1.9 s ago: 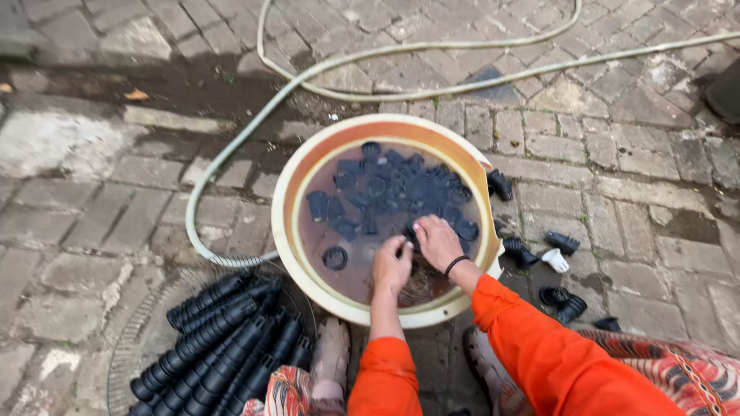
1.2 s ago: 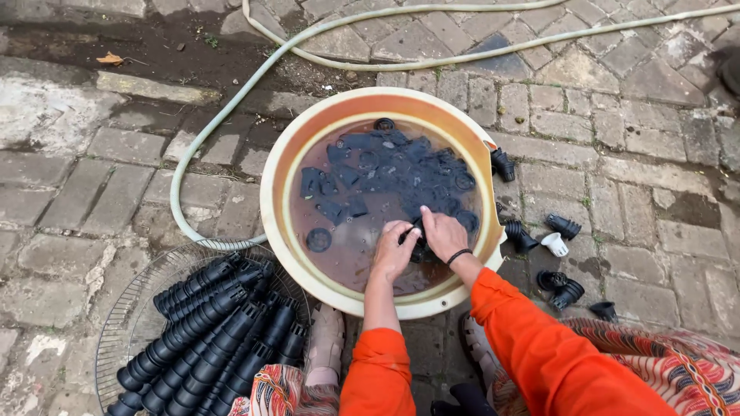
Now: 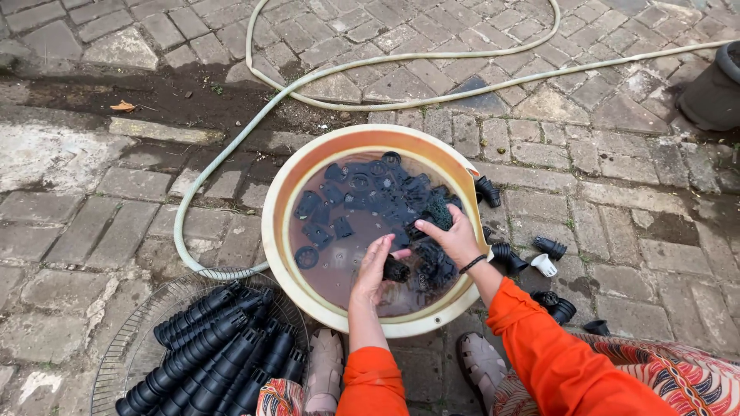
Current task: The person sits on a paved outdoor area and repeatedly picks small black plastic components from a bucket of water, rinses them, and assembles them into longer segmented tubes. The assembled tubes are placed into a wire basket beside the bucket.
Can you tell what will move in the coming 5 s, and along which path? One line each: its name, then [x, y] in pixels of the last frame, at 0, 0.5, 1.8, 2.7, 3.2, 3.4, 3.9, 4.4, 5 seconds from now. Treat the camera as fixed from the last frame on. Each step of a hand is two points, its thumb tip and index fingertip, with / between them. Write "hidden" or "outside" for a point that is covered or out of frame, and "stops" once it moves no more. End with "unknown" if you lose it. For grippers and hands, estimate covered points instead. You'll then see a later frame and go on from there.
dark green scouring pad: [436, 214] [412, 261] [402, 239] [428, 228] [423, 238] [394, 255] [396, 244] [423, 260] [430, 238]
black plastic net pot: [394, 269] [396, 268] [389, 249] [381, 268] [394, 273] [392, 269] [388, 258] [408, 269] [412, 270]
left hand: [386, 238]/[391, 238] [396, 245]/[399, 248] [385, 242]/[378, 239] [362, 250]/[374, 256] [401, 250]/[400, 255] [400, 255]/[396, 251] [398, 254]/[395, 247] [418, 262]/[417, 257] [409, 260]/[411, 261]
right hand: [419, 225]/[428, 209] [406, 282]/[397, 271] [404, 234]/[399, 229] [416, 227]/[418, 224] [422, 229]/[427, 225] [404, 252]/[397, 239] [401, 248]/[405, 236] [426, 254]/[426, 244] [437, 218]/[440, 211]

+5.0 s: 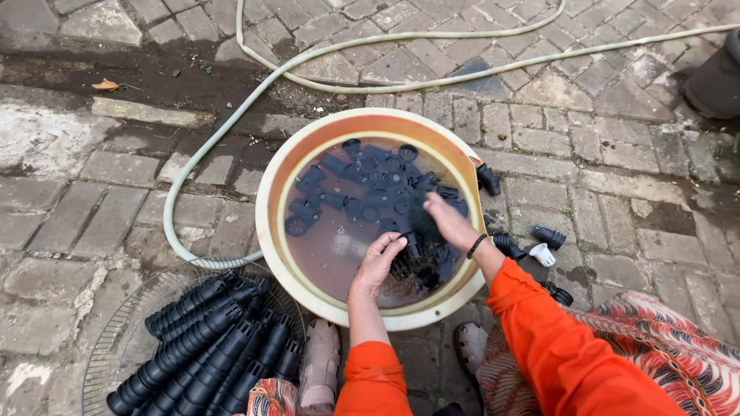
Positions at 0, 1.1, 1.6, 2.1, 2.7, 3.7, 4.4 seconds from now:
dark green scouring pad: [424, 220] [405, 237] [414, 241] [407, 238] [398, 240] [395, 248] [415, 224]
black plastic net pot: [406, 251] [387, 242] [392, 241] [384, 241] [378, 241] [373, 250] [365, 246]
left hand: [403, 241]/[404, 242] [373, 224]/[386, 226] [383, 226]/[391, 229] [370, 225]/[382, 229] [365, 223]/[378, 229] [363, 230]/[374, 243] [370, 250]/[352, 243]
right hand: [432, 198]/[434, 192] [399, 245]/[401, 229] [416, 249]/[404, 233] [404, 239]/[404, 226] [398, 253]/[396, 225] [397, 256]/[391, 238] [427, 219]/[429, 214]

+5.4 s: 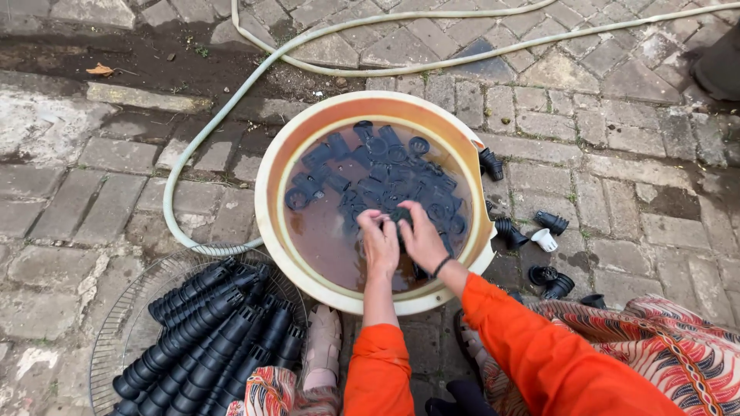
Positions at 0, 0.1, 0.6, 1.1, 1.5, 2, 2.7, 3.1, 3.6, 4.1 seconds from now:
dark green scouring pad: [400, 216] [388, 226] [410, 218] [431, 210] [402, 233] [415, 229] [410, 240] [408, 246] [394, 183] [392, 144]
black plastic net pot: hidden hidden hidden [387, 233] [389, 240] [375, 242] [378, 240] [379, 233] [359, 201] [352, 158]
left hand: [389, 218]/[379, 212] [373, 211]/[366, 216] [409, 216]/[387, 217] [370, 210]/[366, 226] [379, 212]/[395, 233] [358, 218]/[376, 234] [367, 229]/[366, 234] [365, 225]/[375, 225] [344, 193]/[356, 193] [342, 140]/[357, 154]
right hand: [405, 222]/[406, 205] [393, 233]/[391, 213] [416, 215]/[411, 223] [441, 184]/[428, 181] [404, 243]/[395, 223] [409, 239]/[403, 225] [410, 262]/[398, 251] [402, 231]/[401, 225] [411, 183]/[392, 163] [389, 151]/[389, 125]

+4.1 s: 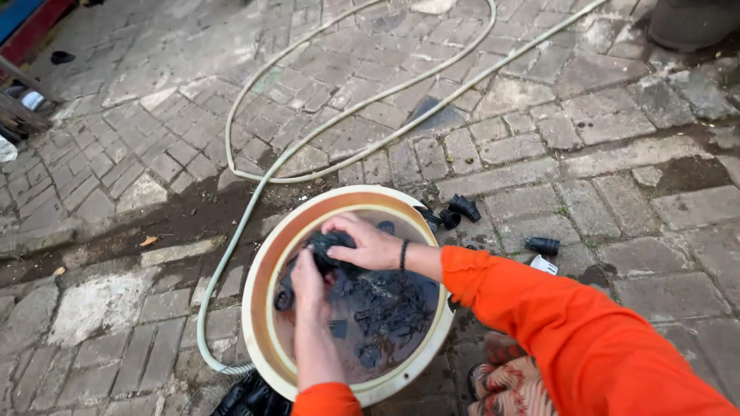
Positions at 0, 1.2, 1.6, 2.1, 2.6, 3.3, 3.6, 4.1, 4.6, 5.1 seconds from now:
dark green scouring pad: [333, 246] [254, 264] [292, 266] [347, 274] [386, 241] [417, 260] [420, 262] [432, 268] [441, 284] hidden
black plastic net pot: [320, 260] [238, 278] [283, 264] [331, 259] [337, 299] [376, 318] hidden hidden hidden hidden
left hand: [307, 248]/[324, 255] [228, 262]/[245, 261] [265, 255]/[285, 260] [306, 249]/[318, 251] [334, 290]/[329, 288] [372, 330]/[374, 307] [393, 348]/[391, 333] [401, 328]/[387, 326] [391, 310]/[375, 281] [420, 324]/[417, 320]
right hand: [332, 253]/[326, 233] [256, 268]/[251, 251] [306, 269]/[282, 262] [337, 259]/[333, 257] [392, 227]/[384, 224] [417, 254]/[413, 247] [419, 255]/[418, 248] [420, 248]/[422, 252] [442, 274]/[439, 274] [434, 253]/[423, 247]

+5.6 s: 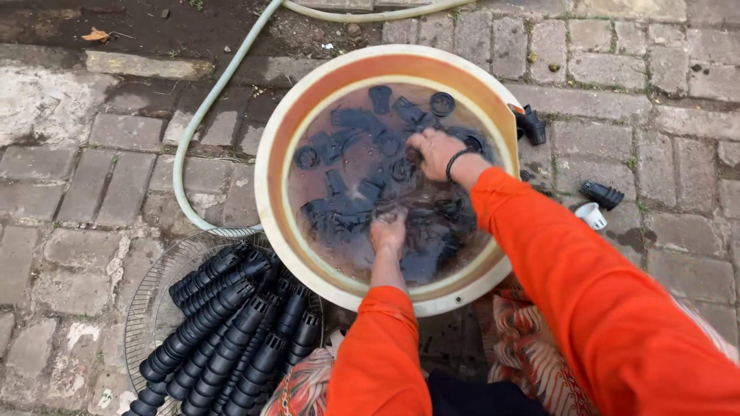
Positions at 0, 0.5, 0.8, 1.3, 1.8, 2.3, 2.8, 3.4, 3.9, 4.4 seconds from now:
stack of black plastic net pots: hidden [387, 210] [374, 198] [378, 204] [405, 189] [446, 191] [421, 179] [390, 189] [381, 200] [364, 200]
black plastic net pot: hidden [404, 180] [405, 167] [399, 206] hidden hidden hidden hidden hidden hidden
left hand: [404, 210]/[396, 211] [365, 206]/[366, 201] [351, 189]/[369, 179] [357, 199]/[363, 197] [375, 195]/[380, 196] [394, 170]/[393, 144] [373, 194]/[378, 190] [370, 199]/[363, 183] [378, 201]/[366, 194] [351, 200]/[352, 199]
right hand: [427, 160]/[412, 141] [408, 177]/[401, 174] [417, 174]/[410, 153] [392, 204]/[395, 186] [423, 178]/[411, 183] [458, 181]/[441, 186] [440, 167]/[431, 173] [417, 176]/[426, 165] [403, 180]/[407, 180] [409, 187]/[409, 164]

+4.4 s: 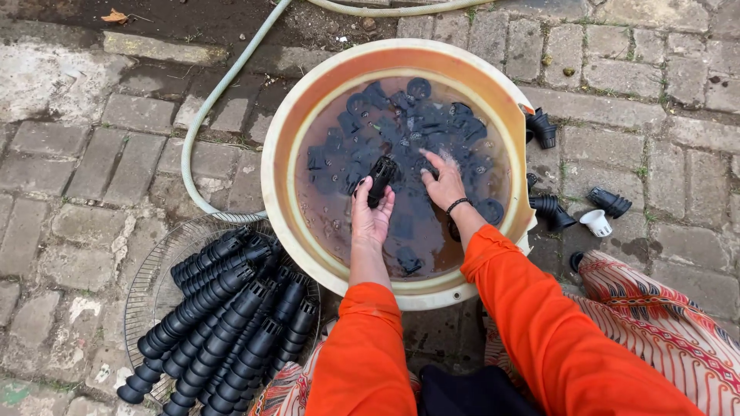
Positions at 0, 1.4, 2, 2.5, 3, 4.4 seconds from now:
stack of black plastic net pots: [379, 181] [362, 162] [319, 193] [346, 197] [380, 230] [362, 205]
short stack of black net pots: hidden hidden [384, 203] [416, 193] [432, 232] hidden
left hand: [368, 179]/[368, 180] [353, 165]/[330, 158] [302, 192]/[301, 178] [331, 199]/[334, 187] [358, 206]/[363, 193] [319, 209]/[319, 194]
right hand: [422, 173]/[425, 151] [411, 164]/[403, 151] [377, 222]/[372, 192] [416, 177]/[405, 169] [416, 219]/[401, 185] [392, 237]/[364, 163]

